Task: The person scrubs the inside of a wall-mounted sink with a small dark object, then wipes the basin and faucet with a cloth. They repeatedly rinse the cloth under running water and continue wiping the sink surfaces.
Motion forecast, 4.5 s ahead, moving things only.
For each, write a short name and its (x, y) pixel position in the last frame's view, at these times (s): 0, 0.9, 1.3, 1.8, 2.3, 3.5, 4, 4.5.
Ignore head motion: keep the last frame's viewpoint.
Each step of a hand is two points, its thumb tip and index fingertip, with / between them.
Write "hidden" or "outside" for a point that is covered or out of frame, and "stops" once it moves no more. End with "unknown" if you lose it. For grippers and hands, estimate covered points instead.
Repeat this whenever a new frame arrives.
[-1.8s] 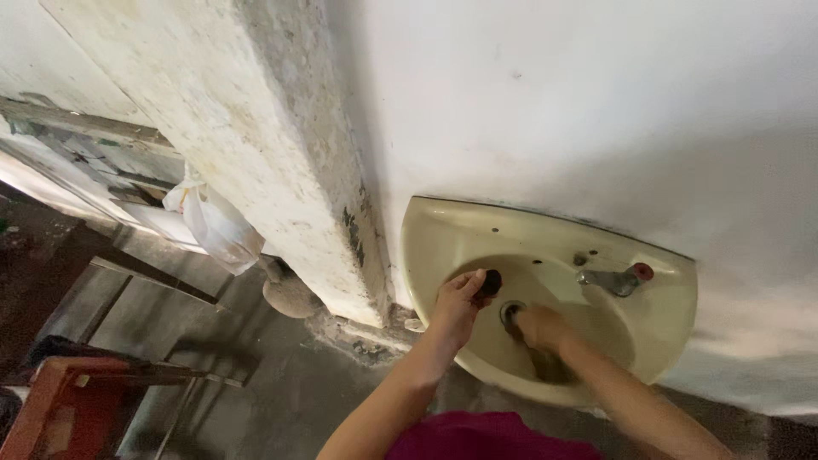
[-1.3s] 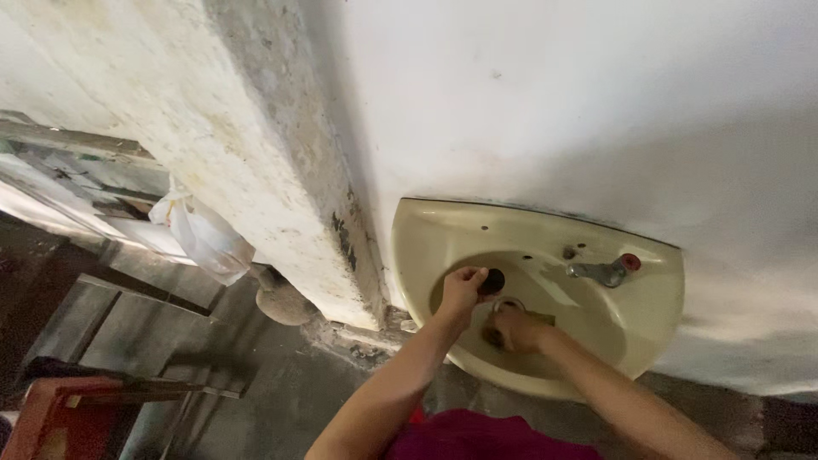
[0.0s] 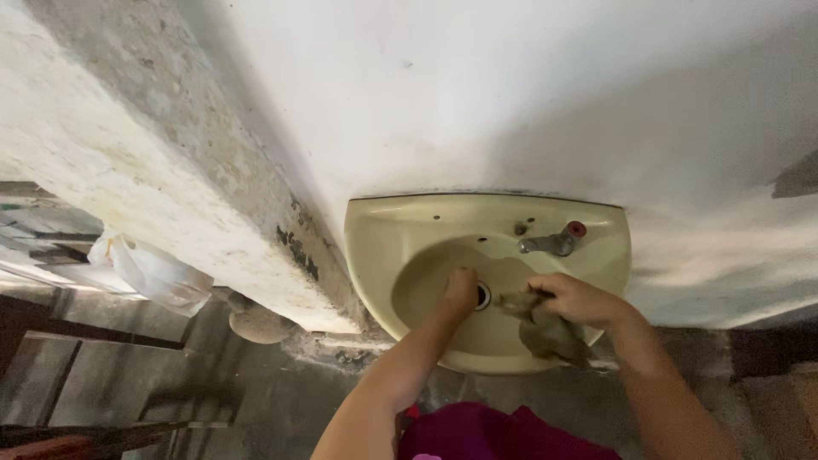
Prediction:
olive green cloth: (550, 332) (351, 260) (357, 221) (433, 232) (434, 217) (453, 356) (523, 358) (585, 323)
small round black drain plug: (481, 295) (466, 304) stops
left hand: (470, 293)/(468, 288) (329, 264)/(311, 252) (333, 253)/(331, 244) (355, 258)/(344, 229) (353, 287)/(339, 264) (401, 296)/(404, 275) (476, 320)/(478, 302) (508, 334)/(511, 310)
right hand: (536, 315)/(528, 308) (376, 242)/(373, 251) (369, 190)/(370, 174) (445, 207)/(443, 208) (415, 227)/(418, 202) (421, 394)/(406, 368) (531, 410)/(510, 390) (598, 371)/(582, 354)

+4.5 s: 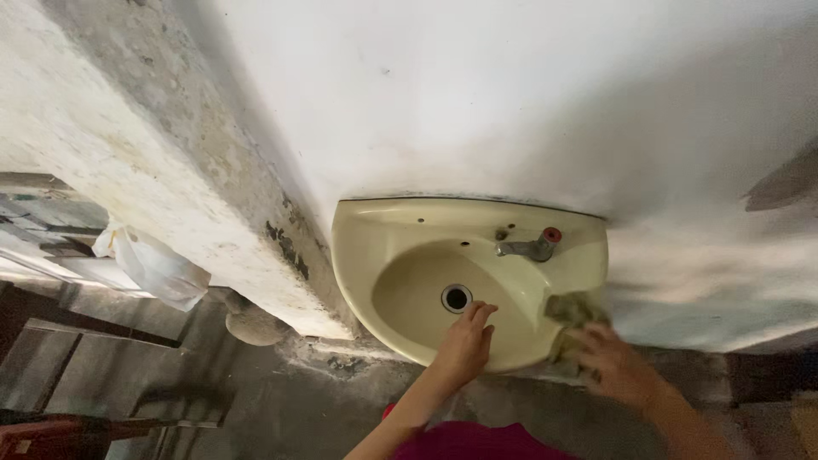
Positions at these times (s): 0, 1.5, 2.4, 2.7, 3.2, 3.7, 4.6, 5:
olive green cloth: (573, 326) (438, 358) (430, 350) (413, 344) (352, 272) (358, 244) (345, 258) (351, 254)
left hand: (490, 330)/(494, 307) (414, 310)/(416, 293) (362, 303)/(363, 286) (345, 312)/(342, 293) (350, 302)/(333, 280) (368, 306)/(342, 281) (363, 298)/(337, 278) (361, 300)/(329, 284)
right hand: (584, 375)/(568, 357) (428, 384)/(426, 353) (394, 363)/(389, 336) (377, 351)/(365, 323) (349, 275)/(340, 257) (354, 245)/(344, 229) (332, 256)/(329, 250) (342, 252)/(336, 239)

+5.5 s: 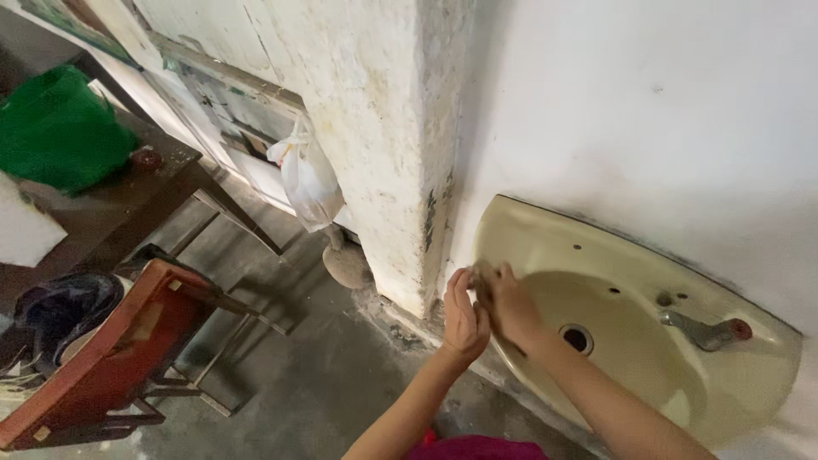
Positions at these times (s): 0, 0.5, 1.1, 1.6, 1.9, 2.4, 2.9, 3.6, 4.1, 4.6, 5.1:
olive green cloth: (484, 287) (502, 341) (559, 382) (577, 402) (594, 408) (613, 422) (673, 403) (774, 375) (774, 362) (794, 394) (772, 381)
left hand: (473, 304)/(470, 269) (496, 292)/(502, 272) (525, 308)/(536, 290) (537, 318)/(547, 301) (535, 315)/(544, 299) (529, 315)/(539, 296) (527, 313)/(535, 296) (651, 401)/(651, 379) (678, 418)/(676, 395) (671, 421)/(672, 401) (670, 420)/(674, 402)
right hand: (484, 293)/(482, 270) (493, 348)/(501, 324) (518, 378)/(526, 362) (526, 387)/(536, 373) (549, 402)/(560, 386) (575, 419)/(578, 404) (654, 414)/(669, 394) (753, 392)/(765, 367) (762, 372)/(773, 353) (727, 347)/(746, 332) (736, 363)/(754, 351)

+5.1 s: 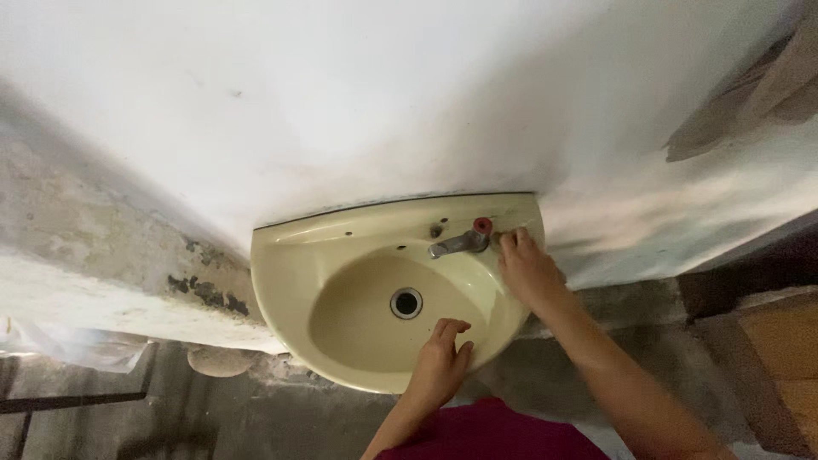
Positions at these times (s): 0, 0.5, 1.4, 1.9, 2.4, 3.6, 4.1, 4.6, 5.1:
olive green cloth: (527, 253) (513, 256) (502, 241) (498, 295) (388, 307) (434, 292) (442, 311) (389, 347) (553, 304)
left hand: (467, 346)/(465, 326) (469, 347)/(468, 327) (409, 335)/(407, 320) (398, 332)/(396, 317) (336, 320)/(337, 305) (349, 323)/(345, 305) stops
right hand: (500, 255)/(508, 236) (499, 261)/(510, 240) (499, 254)/(509, 238) (489, 306)/(494, 292) (365, 293)/(370, 280) (444, 301)/(425, 281) (431, 318)/(435, 305) (368, 339)/(367, 331) (529, 284)/(535, 279)

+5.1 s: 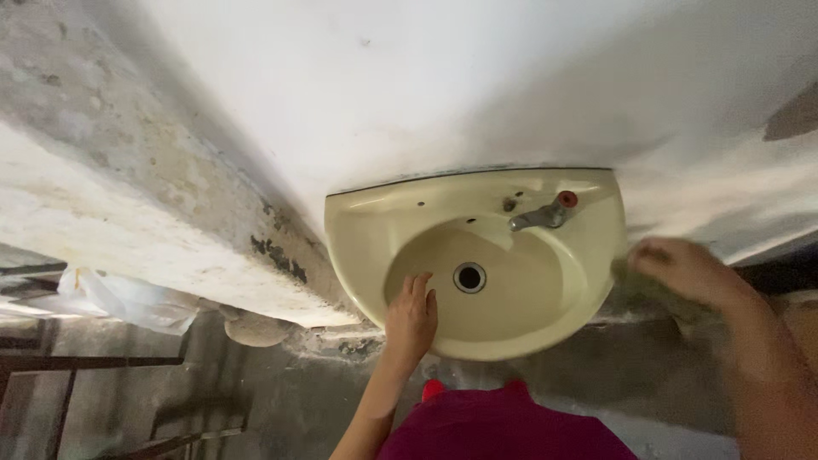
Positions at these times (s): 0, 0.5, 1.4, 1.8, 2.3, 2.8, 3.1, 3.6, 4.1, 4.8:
olive green cloth: (645, 284) (588, 259) (606, 190) (520, 292) (460, 294) (386, 249) (366, 244) (403, 211) (382, 214) (391, 303)
left hand: (431, 292)/(428, 275) (508, 316)/(510, 297) (511, 313)/(509, 295) (528, 314)/(507, 285) (447, 281)/(448, 278) (368, 255)/(357, 237) (356, 256)/(349, 239) (360, 249)/(348, 228) (369, 253)/(360, 229) (365, 260)/(361, 241)
right hand: (621, 263)/(622, 258) (580, 276)/(584, 259) (598, 195)/(607, 185) (527, 295)/(530, 279) (488, 278)/(479, 260) (379, 236)/(376, 211) (362, 246)/(351, 222) (422, 217)/(396, 204) (403, 240)/(376, 217) (375, 314)/(368, 292)

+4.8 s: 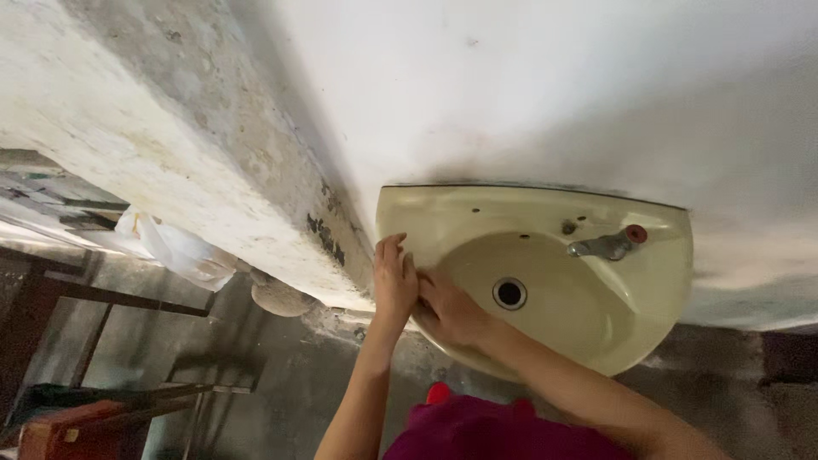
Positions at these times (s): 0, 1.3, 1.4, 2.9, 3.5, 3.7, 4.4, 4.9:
olive green cloth: (428, 304) (528, 347) (584, 343) (643, 238) (593, 226) (610, 227) (651, 222) (650, 235)
left hand: (406, 256)/(404, 237) (485, 302)/(488, 283) (497, 306)/(502, 287) (610, 298)/(612, 273) (598, 286)/(595, 261) (597, 289)/(595, 263) (596, 291)/(594, 266) (614, 295)/(613, 270)
right hand: (410, 312)/(406, 289) (513, 345)/(518, 339) (561, 349)/(569, 342) (633, 253)/(632, 226) (577, 216)/(578, 220) (588, 208)/(595, 210) (631, 195)/(636, 209) (651, 242)/(637, 222)

